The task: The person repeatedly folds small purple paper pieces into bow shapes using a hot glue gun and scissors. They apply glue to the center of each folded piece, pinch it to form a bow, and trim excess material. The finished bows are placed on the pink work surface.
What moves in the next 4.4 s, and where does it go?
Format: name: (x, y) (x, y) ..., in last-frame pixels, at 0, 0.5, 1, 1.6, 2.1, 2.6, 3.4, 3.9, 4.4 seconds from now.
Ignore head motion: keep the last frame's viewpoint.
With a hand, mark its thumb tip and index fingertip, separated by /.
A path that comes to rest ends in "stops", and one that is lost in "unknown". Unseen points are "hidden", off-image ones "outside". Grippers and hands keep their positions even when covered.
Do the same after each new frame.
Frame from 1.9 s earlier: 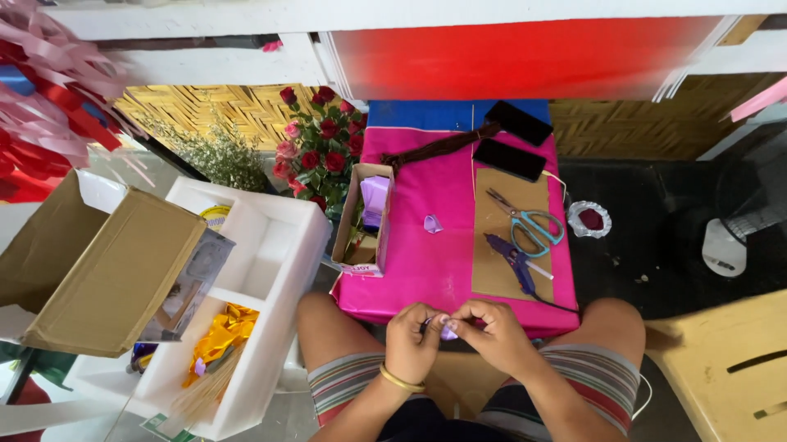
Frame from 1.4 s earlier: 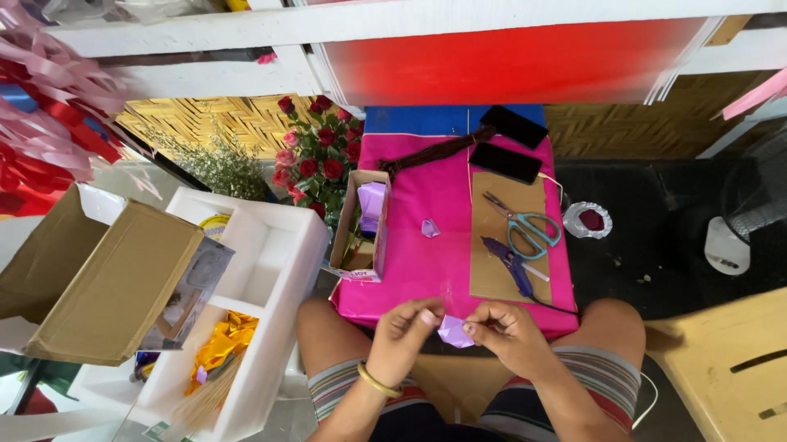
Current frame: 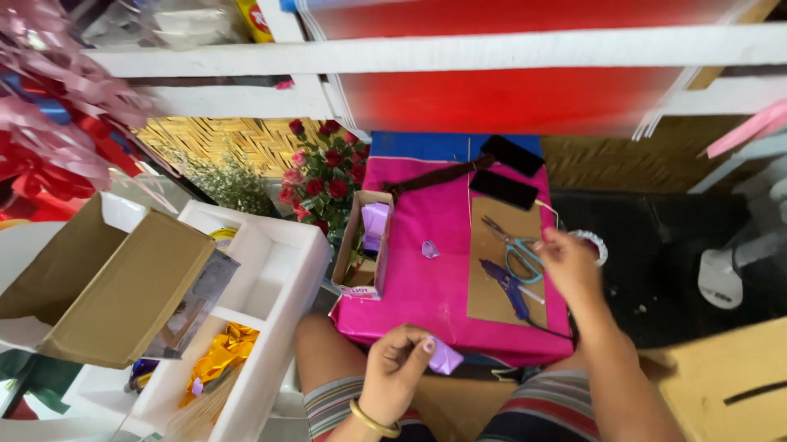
teal-handled scissors: (514, 246) (520, 244) (557, 375) (481, 393) (605, 295) (535, 251) (511, 242) stops
folded purple piece: (444, 357) (448, 379) (459, 384) (424, 396) (435, 360) (432, 282) (439, 250) stops
left hand: (432, 341)/(435, 345) (444, 355)/(443, 366) (451, 364)/(457, 372) (426, 374)/(435, 380) (428, 348)/(431, 346) (425, 279)/(423, 277) (371, 232)/(368, 226) (368, 225)/(367, 229) (367, 225)/(368, 233)
right hand: (539, 248)/(546, 234) (526, 264)/(536, 255) (510, 345)/(506, 309) (494, 429)/(501, 390) (590, 337)/(588, 303) (534, 265)/(542, 259) (523, 266)/(528, 245) (561, 308)/(570, 293) (551, 308)/(554, 293)

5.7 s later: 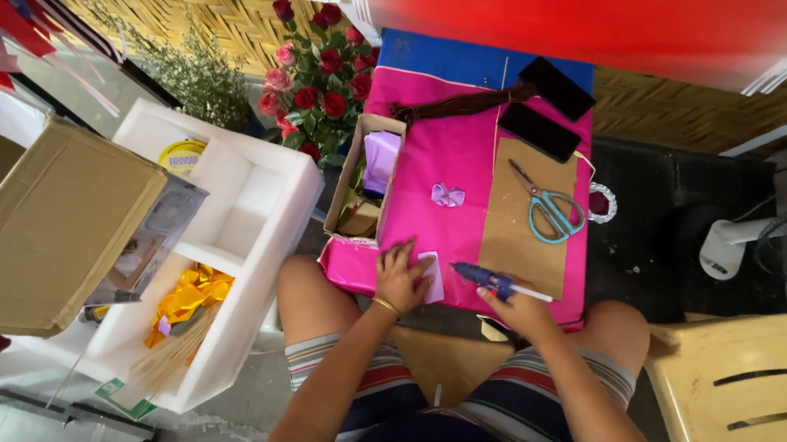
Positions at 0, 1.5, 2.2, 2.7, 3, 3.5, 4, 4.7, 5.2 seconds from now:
dark blue hot glue gun: (489, 281) (477, 295) (521, 274) (537, 244) stops
left hand: (431, 279)/(434, 258) (434, 284)/(435, 262) (435, 282)/(433, 259) (434, 290)/(434, 279) (429, 302)/(433, 291) (438, 292)/(435, 288) (437, 292)/(432, 287) (433, 287)/(428, 277) (435, 288)/(429, 260)
right hand: (477, 291)/(491, 277) (467, 304)/(485, 289) (506, 278)/(518, 281) (516, 251)/(537, 237) (545, 301)/(557, 293) (446, 323)/(444, 300) (444, 324)/(446, 301) (456, 282)/(458, 266) (450, 265)/(443, 263)

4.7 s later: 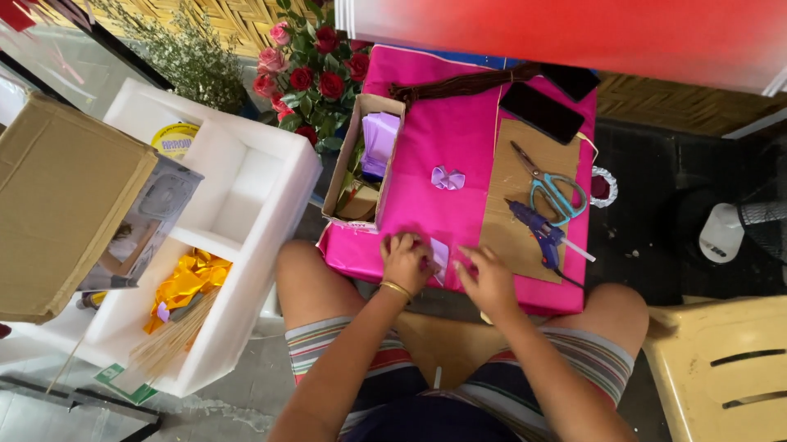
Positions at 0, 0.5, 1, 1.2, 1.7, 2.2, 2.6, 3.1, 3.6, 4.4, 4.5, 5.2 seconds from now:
left hand: (433, 269)/(427, 260) (434, 270)/(428, 243) (439, 272)/(444, 252) (439, 272)/(443, 253) (437, 272)/(441, 254) (438, 271)/(442, 253) (438, 270)/(442, 253) (437, 271)/(442, 254) (439, 269)/(442, 253) (439, 270)/(442, 252) (439, 270)/(440, 251) (439, 271)/(434, 252)
right hand: (456, 264)/(458, 248) (449, 247)/(442, 245) (453, 252)/(446, 250) (455, 255)/(446, 249) (459, 265)/(452, 258) (442, 289)/(441, 284) (442, 286)/(442, 281) (446, 271)/(447, 267) (442, 275)/(445, 271) (449, 249)/(450, 243) (450, 250)/(450, 245) (455, 270)/(448, 263)

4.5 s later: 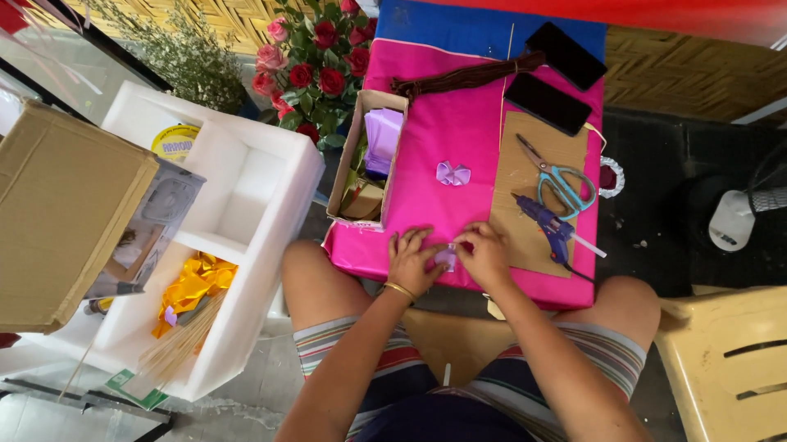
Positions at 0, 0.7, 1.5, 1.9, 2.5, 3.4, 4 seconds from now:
folded purple piece: (446, 258) (445, 260) (449, 257) (469, 290) (504, 361) (508, 389) (525, 380)
left hand: (446, 267)/(446, 247) (445, 268)/(440, 248) (440, 258)/(437, 252) (453, 289)/(452, 273) (476, 322)/(475, 328) (473, 352)/(479, 321) (488, 338)/(484, 339)
right hand: (456, 246)/(456, 242) (462, 266)/(454, 259) (475, 271)/(479, 259) (470, 283)/(468, 275) (482, 328)/(483, 335) (500, 350)/(487, 344) (502, 347)/(497, 345)

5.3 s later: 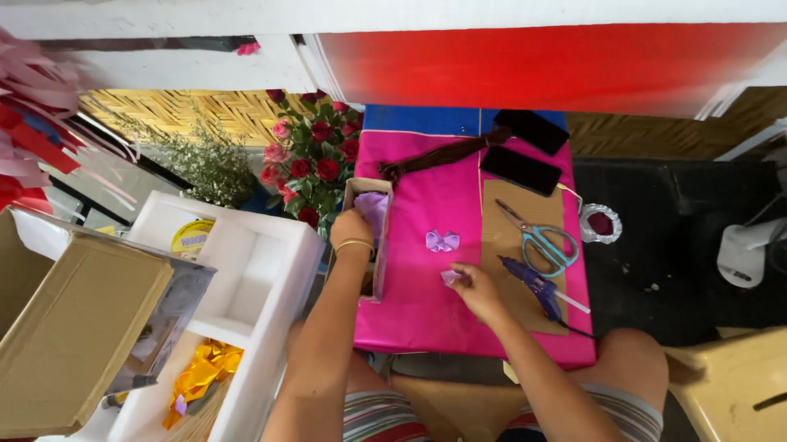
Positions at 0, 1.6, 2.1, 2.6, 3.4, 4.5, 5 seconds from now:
dark blue hot glue gun: (534, 280) (534, 280) (534, 280) (534, 280) (498, 303) (481, 321) (482, 334)
folded purple piece: (450, 277) (442, 275) (433, 214) stops
purple strip piece: hidden (422, 303) (422, 303) (425, 304) (439, 317) stops
left hand: (358, 221)/(360, 223) (437, 262)/(432, 252) (427, 248)/(412, 235) (426, 315)/(427, 291) (439, 332)/(440, 302) stops
right hand: (450, 281)/(450, 263) (595, 416)/(599, 422) unknown

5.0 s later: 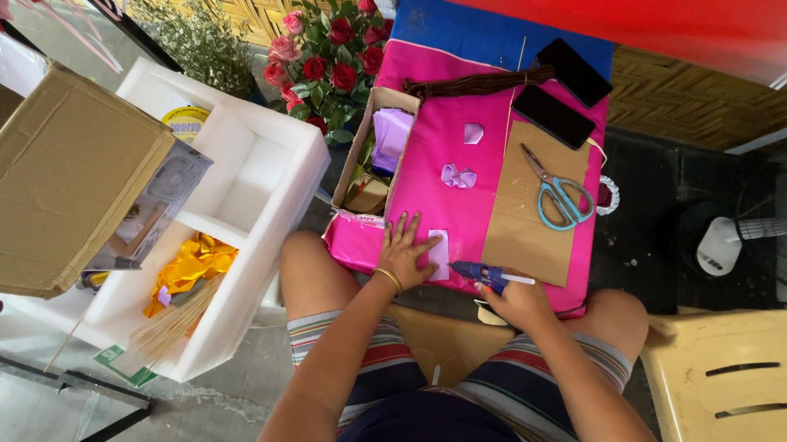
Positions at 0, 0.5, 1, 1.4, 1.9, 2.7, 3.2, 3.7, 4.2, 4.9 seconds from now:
dark blue hot glue gun: (483, 274) (523, 254) (545, 227) stops
left hand: (436, 268)/(442, 239) (436, 267)/(441, 238) (432, 277)/(437, 262) (431, 274)/(434, 267) (436, 266)/(432, 262) (435, 263)/(428, 255) (434, 260)/(429, 253) (435, 265)/(431, 240) (438, 266)/(443, 252) (437, 266)/(442, 253)
right hand: (474, 282)/(492, 271) (512, 261)/(520, 265) (531, 243)/(556, 232) (500, 298)/(505, 286) (444, 297)/(444, 275) (438, 299)/(444, 272) (455, 260)/(456, 246) (454, 242)/(450, 241) (454, 248)/(452, 248) (468, 251)/(462, 236)

